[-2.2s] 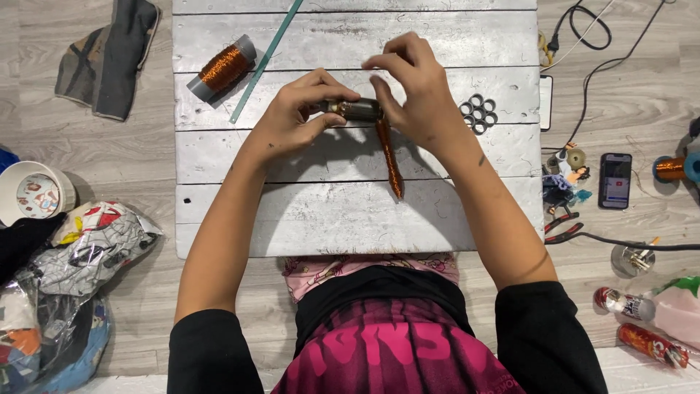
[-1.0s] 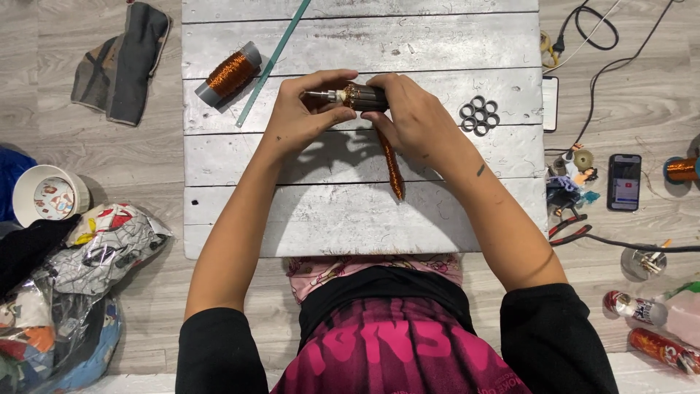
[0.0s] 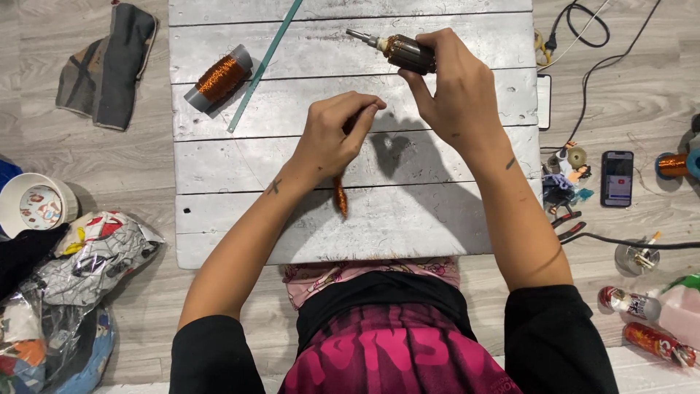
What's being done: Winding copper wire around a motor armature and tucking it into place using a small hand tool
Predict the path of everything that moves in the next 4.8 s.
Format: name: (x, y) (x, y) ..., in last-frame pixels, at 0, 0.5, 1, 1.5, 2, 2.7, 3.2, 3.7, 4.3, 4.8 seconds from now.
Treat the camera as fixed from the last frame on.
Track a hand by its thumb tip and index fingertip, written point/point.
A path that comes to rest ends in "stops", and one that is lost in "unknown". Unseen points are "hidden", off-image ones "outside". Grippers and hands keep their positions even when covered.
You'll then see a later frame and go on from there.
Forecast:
motor armature: (409, 54) (401, 71) (393, 94) (391, 112) (398, 91) (396, 80) (391, 118) (401, 70) (386, 109) (389, 125)
slim stick wound with copper wire: (339, 190) hidden hidden hidden hidden hidden hidden (267, 159) (265, 122) (284, 120)
left hand: (373, 110)/(382, 108) (362, 103)/(359, 101) (362, 79)/(362, 78) (373, 96)/(375, 94) (379, 110)/(366, 118) (363, 90)/(364, 88) (370, 102)/(374, 97) (376, 110)/(382, 109) (356, 102)/(363, 98) (372, 112)/(377, 115)
right hand: (406, 69)/(422, 42) (410, 84)/(412, 58) (408, 103)/(401, 80) (411, 118)/(396, 99) (398, 113)/(402, 75) (402, 95)/(402, 68) (403, 131)/(394, 107) (391, 94)/(405, 58) (403, 113)/(392, 97) (393, 130)/(389, 110)

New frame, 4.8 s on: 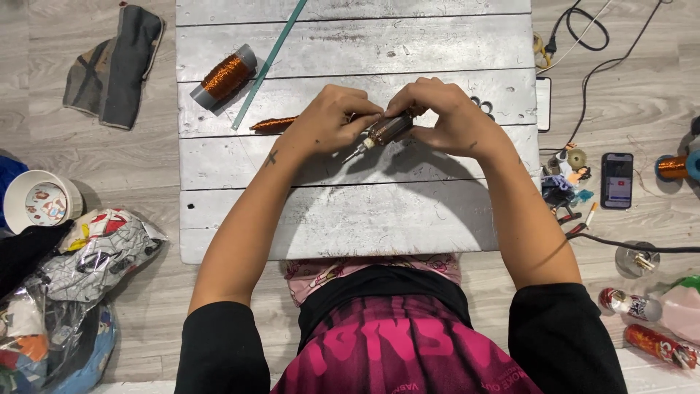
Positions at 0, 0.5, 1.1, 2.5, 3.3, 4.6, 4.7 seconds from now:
motor armature: (390, 128) (401, 75) (394, 113) (416, 57) (407, 96) (409, 80) (408, 69)
slim stick wound with copper wire: (289, 123) (297, 113) (295, 84) (377, 84) (375, 125) (385, 133) (385, 137)
left hand: (374, 116)/(379, 119) (381, 116)/(384, 115) (362, 103)/(373, 99) (369, 98)/(376, 96) (372, 107)/(384, 102) stops
right hand: (394, 133)/(390, 114) (394, 96)/(408, 67) (415, 123)/(400, 100) (414, 78)/(425, 46) (402, 115)/(411, 80) (398, 107)/(409, 69) (397, 93)/(408, 58)

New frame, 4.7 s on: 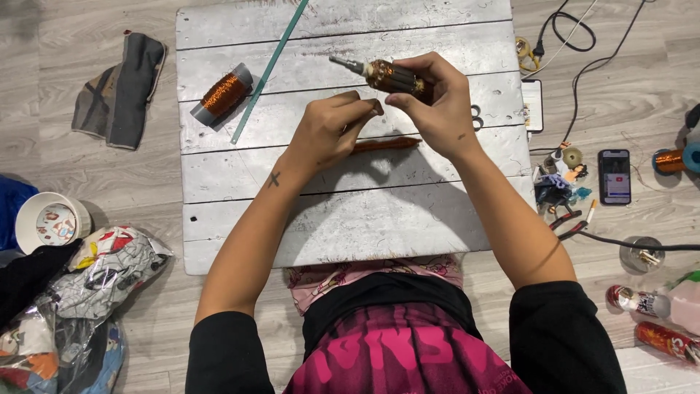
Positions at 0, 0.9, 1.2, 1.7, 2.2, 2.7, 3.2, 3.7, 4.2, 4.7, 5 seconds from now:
motor armature: (395, 79) (378, 124) (387, 85) (391, 80) (384, 128) (383, 82) (378, 129) (392, 83) (381, 116) (389, 105) (390, 83)
slim stick wound with copper wire: (377, 144) (343, 204) (343, 204) (327, 189) (295, 199) (300, 202) (294, 184) (286, 162) (276, 135) (291, 138) (306, 126)
left hand: (368, 118)/(378, 112) (354, 103)/(363, 110) (360, 112)/(371, 108) (356, 104)/(357, 99) (358, 96)/(366, 101) (364, 106)/(369, 110) (355, 101)/(362, 108) (369, 115)/(372, 115) (357, 102)/(364, 107) (363, 105)/(373, 107) (367, 115)/(372, 111)
right hand: (387, 102)/(394, 68) (383, 138)/(377, 109) (384, 109)/(387, 78) (400, 94)/(397, 67) (384, 140)/(384, 115) (373, 99)/(386, 69) (384, 139)/(379, 119) (387, 105)/(391, 73) (394, 124)/(386, 104) (384, 125)/(386, 91) (384, 104)/(392, 76)

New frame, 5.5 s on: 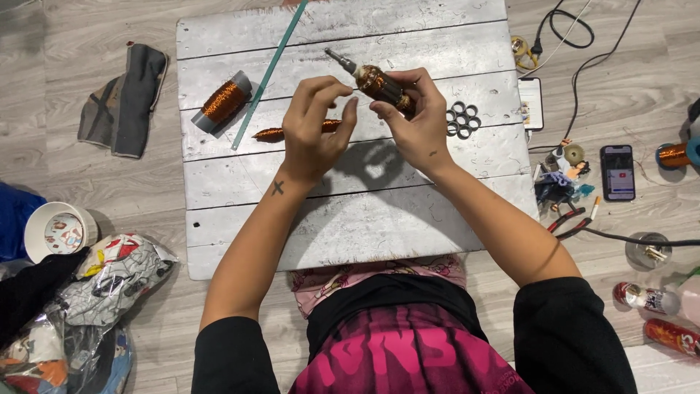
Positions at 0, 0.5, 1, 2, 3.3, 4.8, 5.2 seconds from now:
motor armature: (383, 88) (382, 89) (383, 86) (376, 90) (368, 104) (366, 104) (363, 111)
left hand: (353, 99)/(348, 89) (361, 99)/(356, 88) (360, 100)/(361, 87) (353, 94)/(370, 106) (360, 118)/(369, 101) (347, 115)/(346, 87) (356, 129)/(355, 97)
right hand: (369, 108)/(385, 80) (367, 107)/(386, 80) (367, 105)/(388, 76) (362, 110)/(381, 83) (357, 126)/(373, 95) (357, 129)/(370, 96) (355, 135)/(367, 99)

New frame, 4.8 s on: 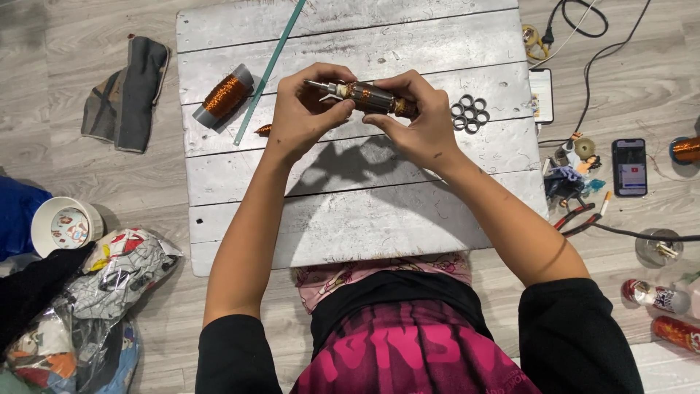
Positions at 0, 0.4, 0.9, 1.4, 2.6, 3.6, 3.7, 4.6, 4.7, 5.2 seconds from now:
motor armature: (372, 97) (368, 104) (372, 99) (370, 97) (289, 14) (328, 98) (327, 96) (347, 119) (348, 119) (354, 120)
slim stick wound with copper wire: (266, 130) (266, 130) (266, 130) (266, 130) (289, 114) (343, 65) (341, 65) (349, 70) stops
left hand: (351, 109)/(351, 80) (361, 124)/(360, 90) (360, 115)/(366, 82) (369, 119)/(364, 77) (294, 39)/(269, 1) (327, 117)/(329, 88) (324, 114)/(326, 85) (344, 137)/(345, 109) stops
right hand: (362, 123)/(375, 89) (360, 130)/(372, 92) (362, 122)/(372, 88) (363, 120)/(375, 85) (315, 100)/(309, 104) (369, 101)/(351, 99) (365, 107)/(349, 104) (353, 92)/(345, 91) (354, 93)/(348, 92) (358, 91)/(355, 86)

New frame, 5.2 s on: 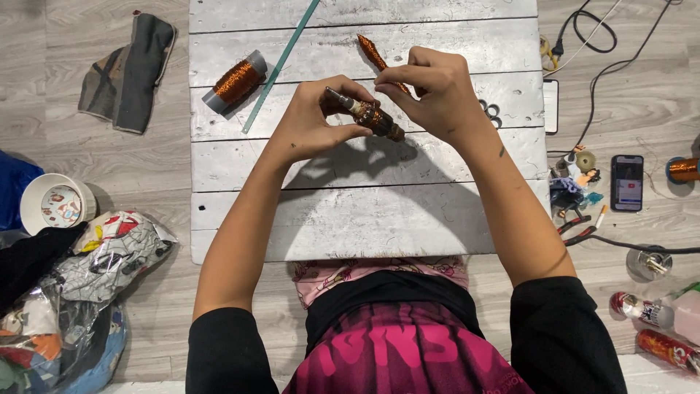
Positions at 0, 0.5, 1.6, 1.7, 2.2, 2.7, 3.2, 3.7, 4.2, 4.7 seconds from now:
motor armature: (374, 118) (379, 120) (349, 77) (351, 77) (354, 84) (364, 102) (348, 95) (338, 77) (366, 121) (362, 114)
slim stick wound with copper wire: (382, 66) (380, 63) (379, 71) (379, 71) (379, 71) (379, 71) (400, 62) (393, 88) (419, 69) (432, 95)
left hand: (367, 136)/(370, 104) (372, 138)/(367, 105) (350, 93)/(343, 57) (349, 92)/(342, 60) (350, 94)/(349, 68) (357, 122)/(356, 88) (334, 119)/(328, 87) (339, 95)/(331, 64) (355, 137)/(360, 104) (347, 135)/(338, 99)
right hand: (380, 89)/(378, 83) (376, 94)/(372, 89) (355, 121)/(344, 112) (357, 118)/(347, 111) (368, 99)/(359, 94) (382, 88)/(375, 85) (369, 98)/(364, 88) (358, 123)/(351, 118) (379, 98)/(369, 96) (344, 117)/(348, 114)

